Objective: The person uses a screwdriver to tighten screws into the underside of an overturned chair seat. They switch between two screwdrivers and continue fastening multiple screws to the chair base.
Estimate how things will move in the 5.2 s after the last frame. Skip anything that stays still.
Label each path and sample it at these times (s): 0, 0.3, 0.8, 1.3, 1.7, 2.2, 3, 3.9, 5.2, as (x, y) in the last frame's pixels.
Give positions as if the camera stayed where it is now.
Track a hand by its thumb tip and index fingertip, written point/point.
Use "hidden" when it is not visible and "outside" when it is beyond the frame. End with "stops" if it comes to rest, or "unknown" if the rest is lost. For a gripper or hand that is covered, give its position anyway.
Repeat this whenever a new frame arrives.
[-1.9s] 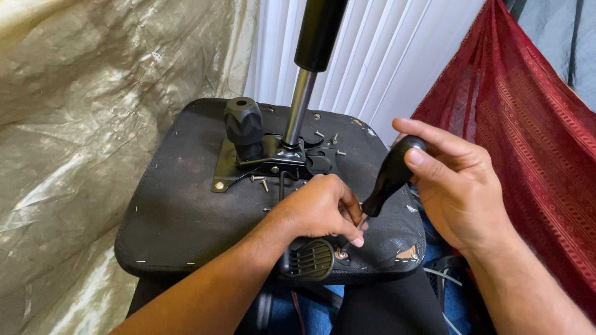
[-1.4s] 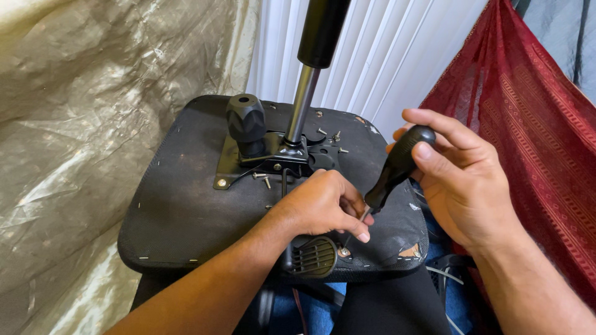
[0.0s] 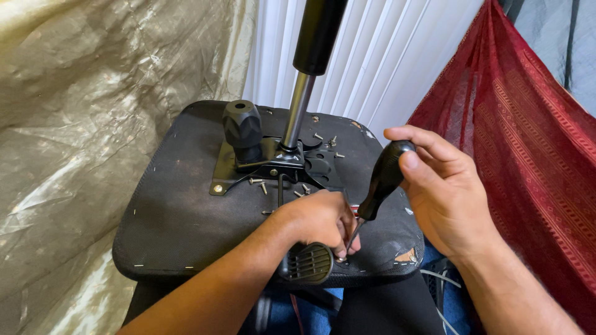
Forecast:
left hand: (340, 255)/(352, 247) (341, 257)/(349, 249) (341, 262)/(349, 251) (340, 262)/(350, 253) (342, 264)/(349, 255) (341, 265)/(347, 253) (343, 266)/(344, 253) (337, 262)/(335, 248) (347, 252)/(359, 242)
right hand: (408, 157)/(391, 135) (420, 156)/(401, 133) (404, 159)/(399, 130) (396, 154)/(396, 129) (386, 157)/(391, 130) (388, 166)/(387, 129) (391, 164)/(393, 133) (410, 156)/(387, 132) (410, 159)/(398, 133)

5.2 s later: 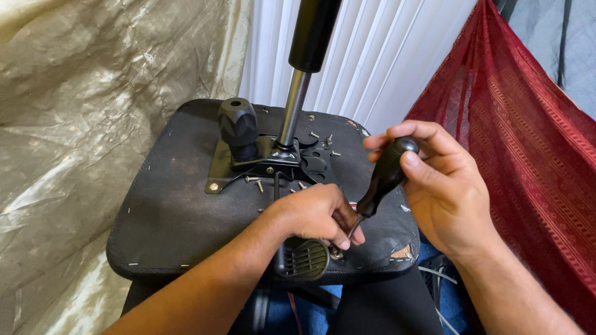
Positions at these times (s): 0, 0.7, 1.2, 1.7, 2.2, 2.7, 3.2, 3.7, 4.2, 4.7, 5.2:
left hand: (345, 249)/(357, 240) (348, 243)/(362, 231) (352, 244)/(351, 228) (350, 244)/(358, 228) (351, 246)/(350, 230) (347, 243)/(351, 232) (343, 245)/(355, 238) (340, 246)/(348, 238) (339, 246)/(349, 243) stops
right hand: (406, 156)/(395, 130) (414, 150)/(402, 117) (406, 153)/(398, 125) (410, 150)/(397, 123) (403, 153)/(391, 126) (414, 146)/(394, 127) (431, 142)/(398, 125) (425, 145)/(397, 122) (424, 145)/(399, 126) (420, 145)/(400, 127) (415, 155)/(397, 127)

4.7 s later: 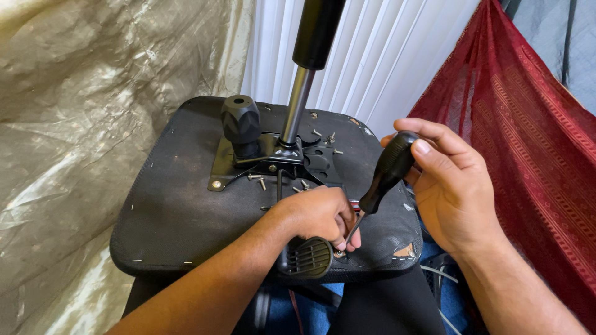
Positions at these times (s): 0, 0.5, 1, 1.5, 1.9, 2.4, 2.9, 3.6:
left hand: (341, 248)/(353, 244) (342, 250)/(353, 245) (342, 249)/(347, 243) (340, 245)/(358, 239) (343, 245)/(349, 238) (343, 245)/(350, 239) (344, 246)/(355, 235) (347, 244)/(351, 232)

